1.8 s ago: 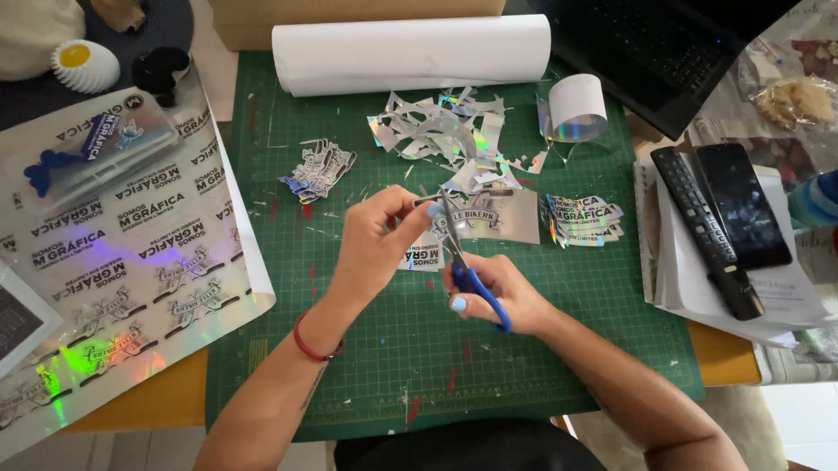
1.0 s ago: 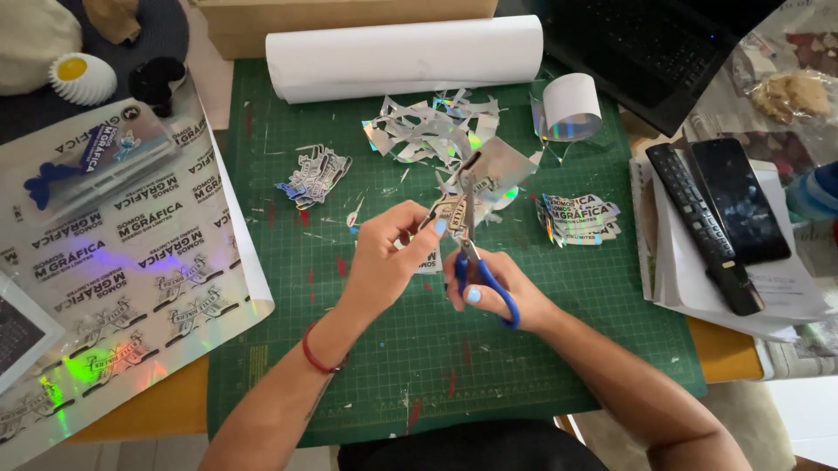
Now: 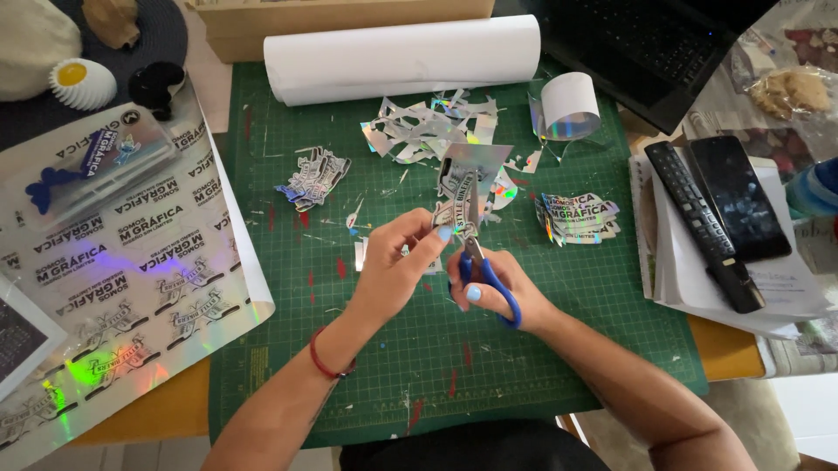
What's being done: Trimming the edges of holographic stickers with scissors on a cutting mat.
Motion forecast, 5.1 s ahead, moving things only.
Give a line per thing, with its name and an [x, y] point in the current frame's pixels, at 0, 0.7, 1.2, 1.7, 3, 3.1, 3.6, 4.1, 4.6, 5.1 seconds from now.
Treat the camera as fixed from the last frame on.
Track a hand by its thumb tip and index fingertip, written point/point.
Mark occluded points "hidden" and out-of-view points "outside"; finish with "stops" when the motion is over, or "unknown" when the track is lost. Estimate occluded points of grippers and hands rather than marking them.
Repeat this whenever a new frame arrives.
holographic bikers logo sticker: [467, 188] [472, 181] [476, 180] [465, 188] [442, 197] [442, 197] [442, 198] [441, 215] stops
left hand: [443, 237]/[441, 253] [438, 230]/[456, 248] [452, 235]/[448, 258] [445, 245]/[440, 241] [432, 219]/[432, 241] [432, 220]/[432, 241] [431, 220]/[428, 239] [438, 226]/[431, 241] [439, 230]/[433, 245] [438, 229]/[428, 247]
right hand: [464, 294]/[450, 285] [468, 286]/[455, 278] [469, 286]/[455, 276] [465, 291]/[456, 283] [446, 296]/[446, 294] [445, 296]/[445, 294] [449, 296]/[453, 295] [456, 300]/[458, 293] stops

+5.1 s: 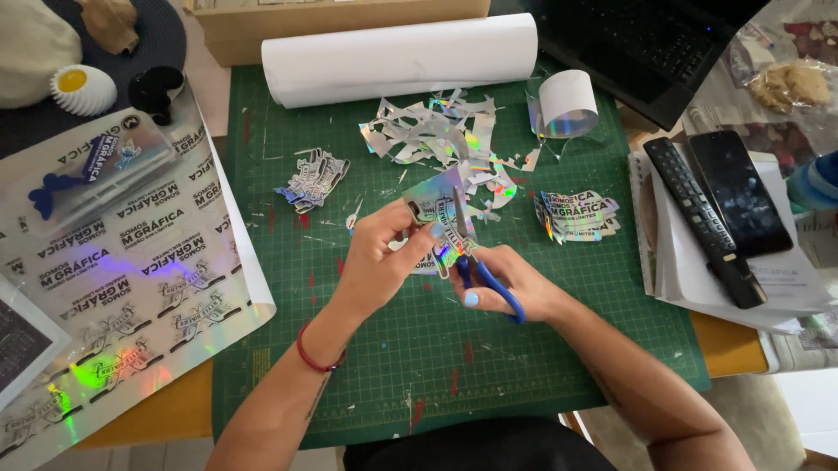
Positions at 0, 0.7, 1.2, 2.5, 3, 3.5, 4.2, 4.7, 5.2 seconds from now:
holographic bikers logo sticker: [441, 217] [442, 235] [439, 232] [433, 220] stops
left hand: [437, 229]/[428, 247] [460, 246]/[458, 265] [455, 246]/[454, 256] [448, 235]/[443, 250] [427, 234]/[428, 259] [430, 218]/[424, 255] [426, 221]/[421, 252] [424, 219]/[428, 240] [425, 214]/[421, 245]
right hand: [460, 299]/[459, 293] [458, 290]/[449, 290] [466, 292]/[449, 287] [455, 283]/[457, 285] [451, 282]/[455, 286] [448, 289]/[452, 292] [449, 292]/[453, 288] stops

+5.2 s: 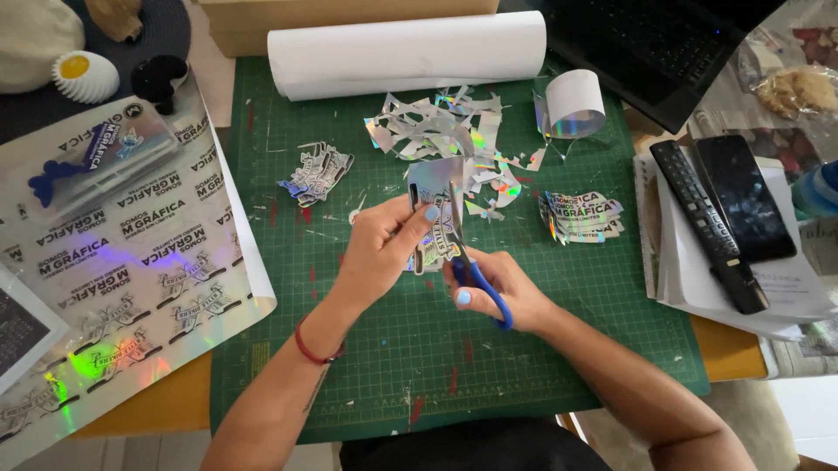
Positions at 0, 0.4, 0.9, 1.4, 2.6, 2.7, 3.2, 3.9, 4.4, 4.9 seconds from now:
blue-handled scissors: [465, 260] [464, 262] [461, 263] [461, 262] [483, 251] [482, 251] [483, 251] [477, 252] [467, 256] [469, 258]
holographic bikers logo sticker: [435, 213] [432, 212] [431, 209] [433, 206] [453, 219] [452, 219] [451, 217] [447, 217] stops
left hand: [431, 211]/[426, 242] [429, 210]/[419, 245] [429, 210]/[413, 248] [420, 205]/[408, 241] [441, 229]/[435, 255] [446, 233]/[441, 257] [443, 230]/[440, 255] [440, 227]/[436, 253] [424, 208]/[426, 245] [428, 212]/[434, 243]

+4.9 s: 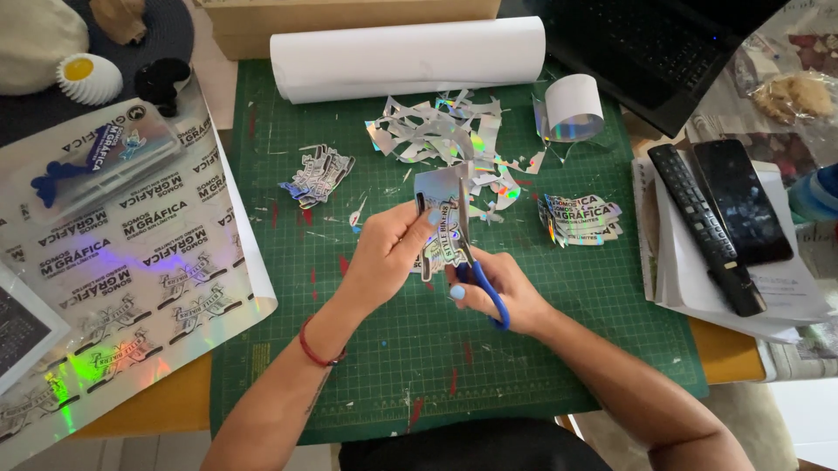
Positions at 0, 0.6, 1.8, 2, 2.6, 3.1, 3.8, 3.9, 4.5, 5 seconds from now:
left hand: [428, 214]/[433, 244] [429, 214]/[422, 247] [425, 222]/[432, 234] [419, 224]/[426, 236] [420, 220]/[421, 228] [422, 220]/[422, 227] [428, 222]/[426, 228] [429, 221]/[427, 227] [430, 222]/[429, 229] [438, 221]/[434, 230]

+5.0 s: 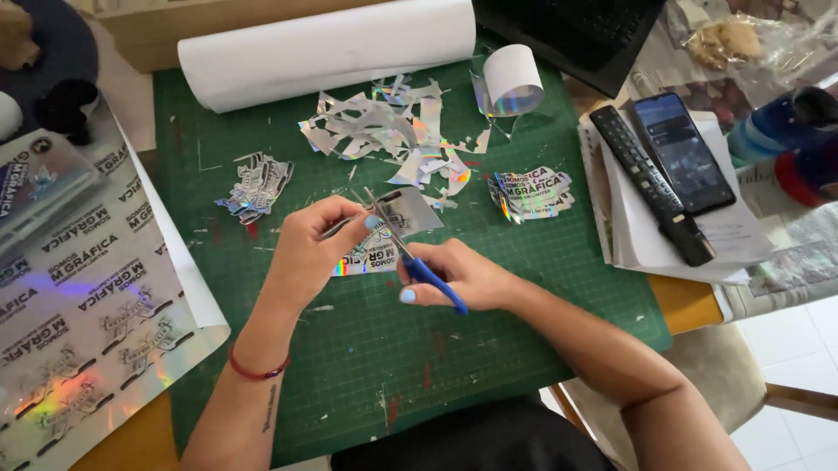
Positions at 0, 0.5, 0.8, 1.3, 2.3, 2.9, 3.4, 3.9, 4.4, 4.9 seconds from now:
blue-handled scissors: [409, 259] [413, 255] [416, 251] [410, 247] [419, 252] stops
left hand: [376, 220]/[373, 230] [381, 224]/[382, 232] [372, 228]/[370, 242] [377, 226]/[373, 248] [382, 228]/[374, 252] [397, 229]/[394, 256] [391, 232]/[389, 257] [390, 232]/[395, 252] [389, 236]/[400, 250] [366, 217]/[380, 225]
right hand: [402, 294]/[412, 284] [403, 291]/[411, 282] [406, 286]/[409, 279] [406, 291]/[405, 286] [418, 301]/[414, 285] [409, 289]/[413, 284] [406, 284]/[410, 283] [401, 281]/[414, 290] [404, 278]/[421, 289] [409, 285]/[427, 289]

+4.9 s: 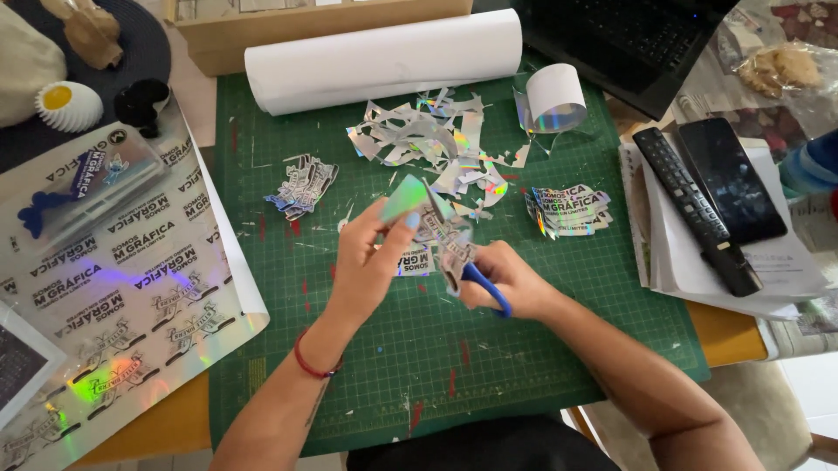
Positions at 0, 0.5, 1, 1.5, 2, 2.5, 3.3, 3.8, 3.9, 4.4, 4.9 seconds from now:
holographic bikers logo sticker: [435, 228] [451, 238] [458, 239] [463, 240] [458, 236] [439, 241] [436, 249] [430, 251] [429, 252] [431, 243] [428, 223]
left hand: [414, 220]/[425, 229] [439, 233]/[435, 256] [453, 237]/[444, 266] [446, 238]/[464, 246] [440, 231]/[452, 254] [417, 247]/[421, 254] [417, 248]/[420, 256] [411, 248]/[410, 258] [411, 248]/[408, 259] [412, 242]/[417, 249] [421, 224]/[428, 232]
right hand: [448, 290]/[465, 296] [449, 289]/[446, 297] [449, 291]/[436, 284] [441, 290]/[436, 287] [442, 284]/[442, 292] [439, 288]/[443, 295] [435, 295]/[446, 304] [442, 301]/[456, 309] [444, 300]/[456, 309] [445, 292]/[461, 308] [443, 277]/[455, 289]

